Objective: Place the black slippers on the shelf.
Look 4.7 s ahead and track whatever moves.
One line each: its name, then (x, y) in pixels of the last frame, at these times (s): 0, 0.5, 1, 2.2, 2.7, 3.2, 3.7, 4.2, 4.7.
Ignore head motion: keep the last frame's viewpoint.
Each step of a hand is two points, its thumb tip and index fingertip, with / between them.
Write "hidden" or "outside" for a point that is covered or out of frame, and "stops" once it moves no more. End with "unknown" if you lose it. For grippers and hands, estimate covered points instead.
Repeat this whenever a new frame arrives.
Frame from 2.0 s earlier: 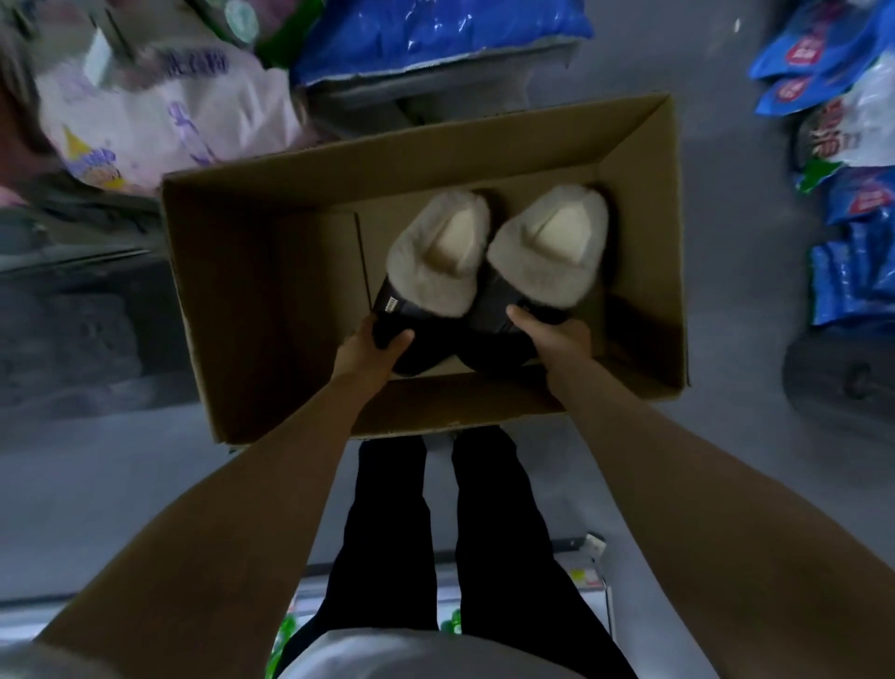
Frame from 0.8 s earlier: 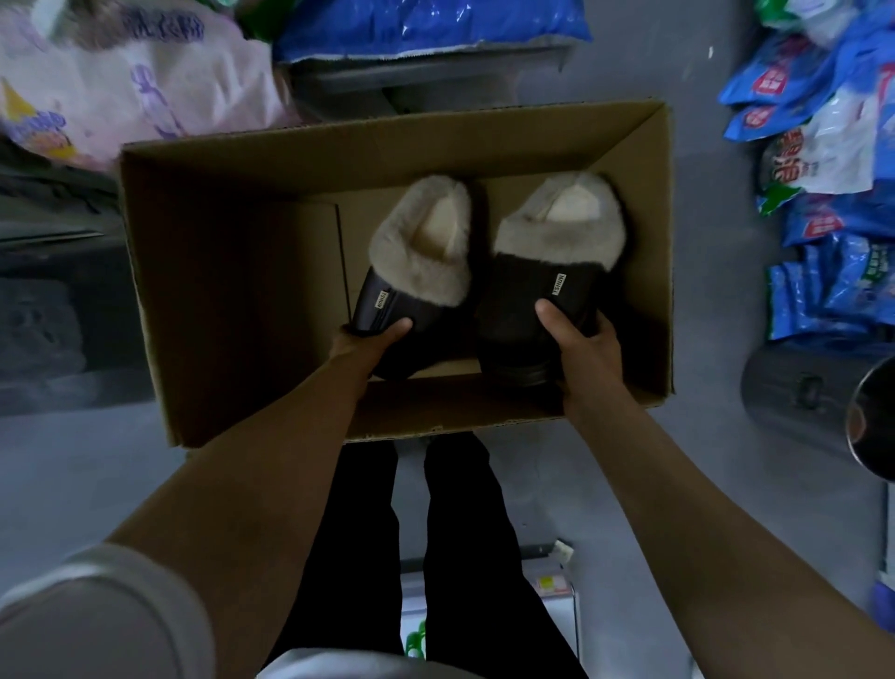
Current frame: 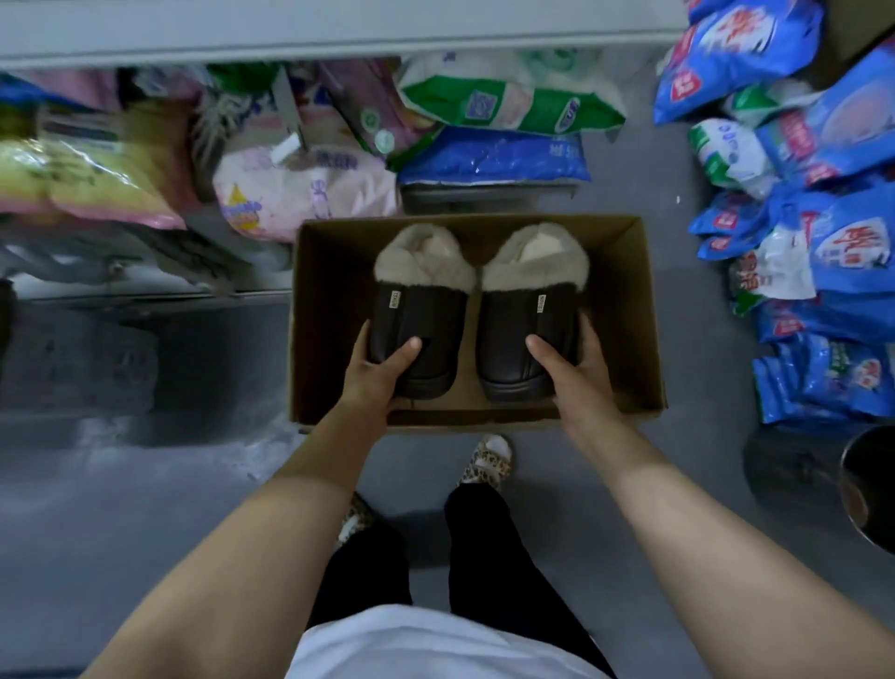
black fur-lined slipper: (418, 308) (143, 290) outside outside outside outside outside outside outside
black fur-lined slipper: (529, 311) (293, 303) outside outside outside outside outside outside outside
left hand: (420, 340)/(380, 322) (153, 357)/(141, 310) outside outside outside outside outside outside unknown
right hand: (526, 340)/(571, 303) (283, 364)/(370, 295) (12, 211)/(100, 127) outside outside outside outside outside unknown

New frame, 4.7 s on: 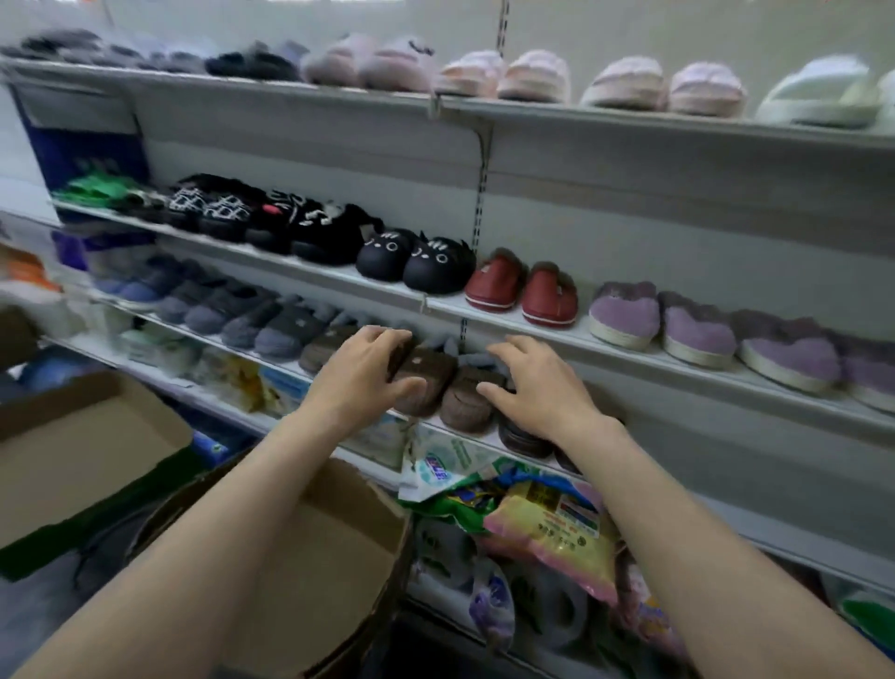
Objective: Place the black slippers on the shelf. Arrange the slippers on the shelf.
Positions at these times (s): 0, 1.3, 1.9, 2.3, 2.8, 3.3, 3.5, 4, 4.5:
left hand: (421, 381)/(407, 330) outside outside outside outside (21, 53)/(30, 35) (28, 54)/(39, 41) (27, 49)/(33, 34) (68, 52)/(84, 33)
right hand: (479, 382)/(489, 343) (28, 152)/(55, 134) outside/(18, 109) outside/(13, 85) outside/(21, 39) (27, 54)/(61, 39) (34, 57)/(62, 40) (26, 50)/(53, 31) (98, 60)/(127, 48)

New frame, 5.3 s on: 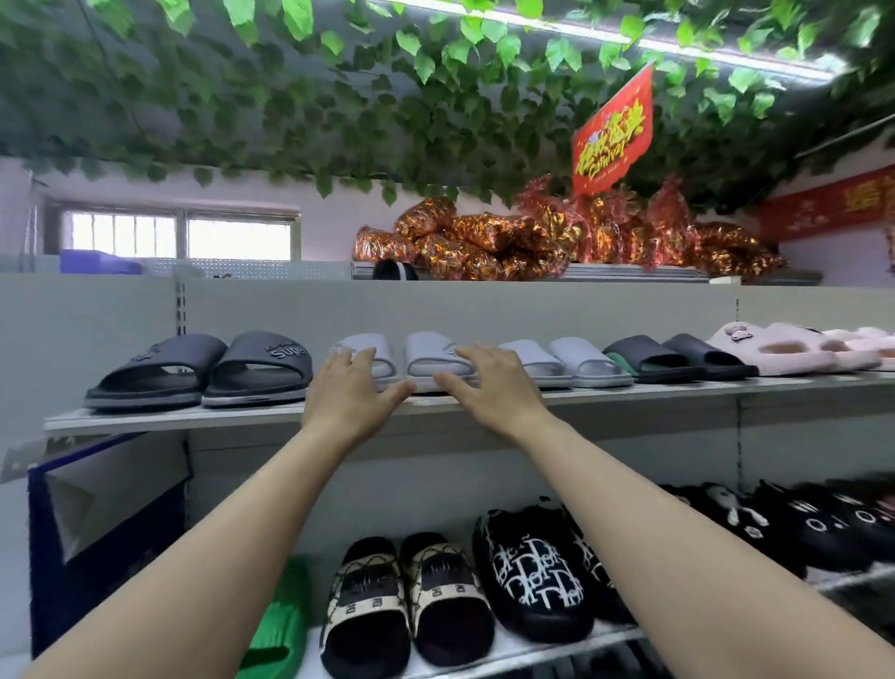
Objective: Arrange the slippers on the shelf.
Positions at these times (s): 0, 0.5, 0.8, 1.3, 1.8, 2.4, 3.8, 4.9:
light gray lettered slide: (364, 361) (342, 366) (342, 366) (342, 366) (342, 366) (342, 366) (342, 366) hidden
pale gray slide: (534, 364) (539, 361) (526, 361) (523, 360) (512, 365) stops
dark slide with green insole: (709, 357) (709, 357) (709, 357) (709, 357) (701, 356) stops
pink slide with cartoon charm: (766, 350) (766, 350) (766, 350) (766, 350) (766, 350) (766, 350) (773, 348) (737, 347)
pink slide with cartoon charm: (822, 349) (822, 349) (822, 349) (822, 349) (822, 349) (822, 349) (806, 346) (779, 347)
left hand: (410, 381)/(370, 349) (590, 373)/(547, 340) (572, 380)/(541, 355) (565, 373)/(530, 349) (713, 372)/(664, 343) (691, 374)/(656, 349) (832, 361)/(799, 351) (801, 360)/(748, 333)
right hand: (438, 373)/(457, 349) (608, 371)/(604, 348) (586, 374)/(581, 352) (591, 366)/(588, 344) (720, 363)/(705, 347) (698, 373)/(687, 349) (845, 359)/(821, 339) (812, 362)/(793, 336)

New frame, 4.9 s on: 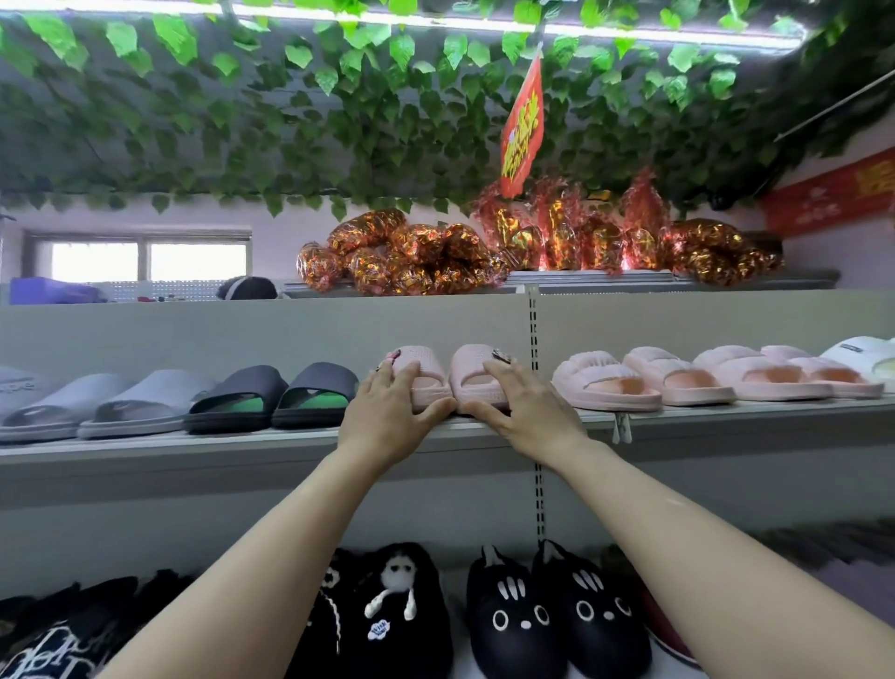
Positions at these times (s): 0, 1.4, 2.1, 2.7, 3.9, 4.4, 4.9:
pink slide with cartoon charm: (417, 378) (398, 383) (398, 383) (398, 383) (398, 383) hidden hidden
pink quilted slide: (604, 382) (587, 380) (592, 376) (585, 384) stops
pink quilted slide: (677, 377) (633, 378) stops
pink quilted slide: (759, 374) (759, 374) (759, 374) (764, 371) (706, 376) (687, 375) (687, 375)
pink quilted slide: (822, 372) (822, 372) (822, 372) (810, 370) (766, 375) (758, 375) (758, 375)
white ribbed slide: (864, 364) (864, 364) (864, 364) (864, 364) (864, 364) (864, 364) (890, 366)
left hand: (449, 398)/(415, 361) (636, 407)/(583, 374) (643, 396)/(588, 359) (838, 389)/(764, 352) (783, 398)/(728, 365) outside/(857, 338) outside/(888, 353)
right hand: (468, 401)/(485, 363) (652, 408)/(642, 371) (685, 389)/(681, 354) (848, 378)/(822, 357) (804, 394)/(781, 365) outside outside

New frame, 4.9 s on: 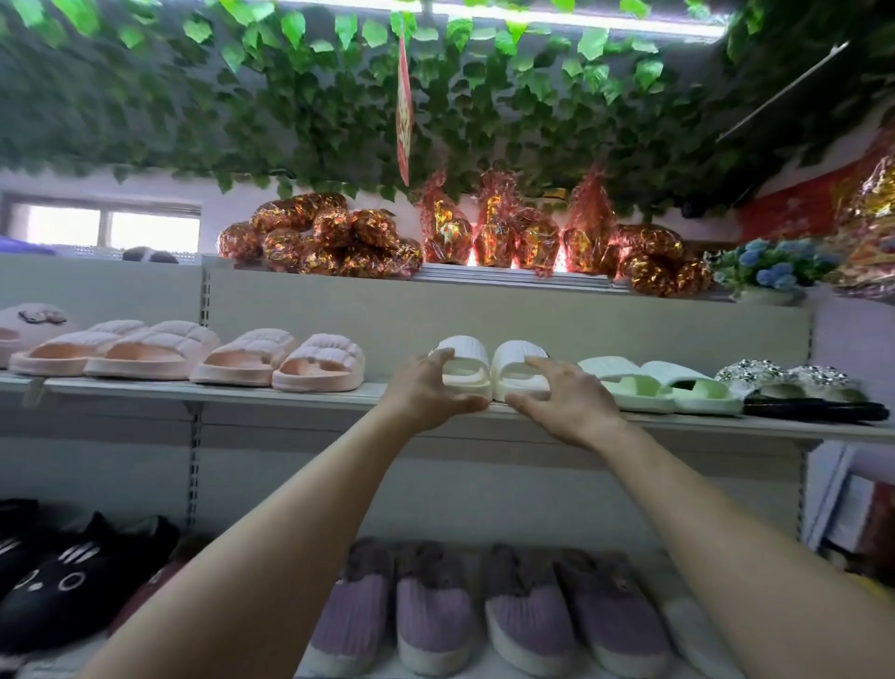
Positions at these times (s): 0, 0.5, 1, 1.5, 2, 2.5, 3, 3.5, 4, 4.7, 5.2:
white ribbed slide: (463, 368) (416, 365) stops
white ribbed slide: (520, 371) (477, 368) (469, 368) (477, 370) stops
mint green slide: (625, 384) (625, 384) (625, 384) (625, 384) (631, 379) (587, 379) (573, 378) stops
mint green slide: (691, 388) (691, 388) (691, 388) (691, 388) (674, 383) (636, 383) (620, 382) (621, 383) (631, 384) stops
beaded sandal with black sole: (766, 388) (766, 388) (766, 388) (766, 388) (766, 388) (766, 388) (766, 388) (766, 388) (766, 388) (774, 390) (720, 387)
beaded sandal with black sole: (832, 393) (832, 393) (832, 393) (832, 393) (832, 393) (832, 393) (832, 393) (832, 393) (832, 393) (838, 394) (792, 393)
left hand: (488, 400)/(450, 352) (432, 399)/(402, 351) (425, 395)/(398, 349) (457, 379)/(415, 332) (685, 403)/(620, 356) (633, 409)/(582, 359) (612, 404)/(568, 364) (610, 401)/(570, 367) (816, 405)/(743, 353) (830, 407)/(770, 365) (778, 408)/(714, 357)
right hand: (505, 393)/(525, 357) (455, 391)/(489, 352) (446, 391)/(479, 348) (499, 373)/(522, 337) (681, 391)/(687, 363) (639, 397)/(640, 363) (615, 396)/(620, 362) (615, 397)/(621, 362) (808, 375)/(812, 347) (831, 401)/(829, 369) (789, 402)/(786, 363)

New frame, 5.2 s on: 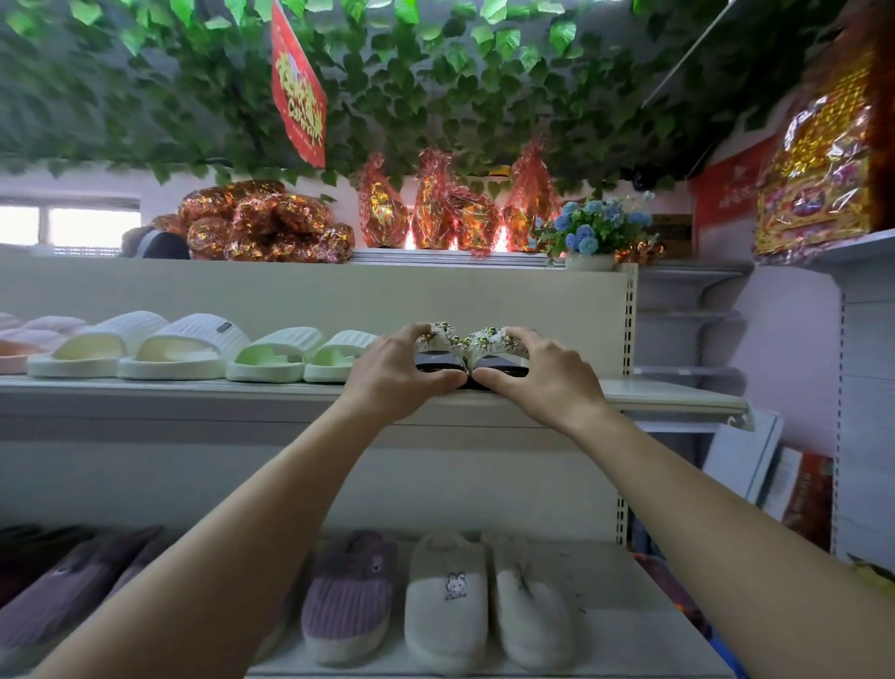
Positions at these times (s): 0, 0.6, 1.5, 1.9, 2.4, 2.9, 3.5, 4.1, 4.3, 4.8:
purple ribbed slipper: (258, 595) (258, 595) (258, 595) (258, 595) (258, 595) (258, 595) (258, 595) (261, 589) (268, 583) (280, 589)
left hand: (464, 374)/(428, 324) (465, 379)/(427, 326) (400, 446)/(373, 376) (409, 600)/(377, 505) (470, 668)/(434, 594) (487, 677)/(438, 605) (476, 663)/(432, 597) (280, 643)/(243, 584) (274, 644)/(254, 590) (278, 655)/(261, 598)
right hand: (473, 368)/(505, 327) (476, 370)/(507, 330) (455, 418)/(476, 360) (466, 579)/(496, 504) (513, 653)/(533, 589) (504, 658)/(534, 594) (493, 654)/(528, 591) (310, 648)/(354, 589) (290, 645)/(344, 589) (290, 650)/(345, 598)

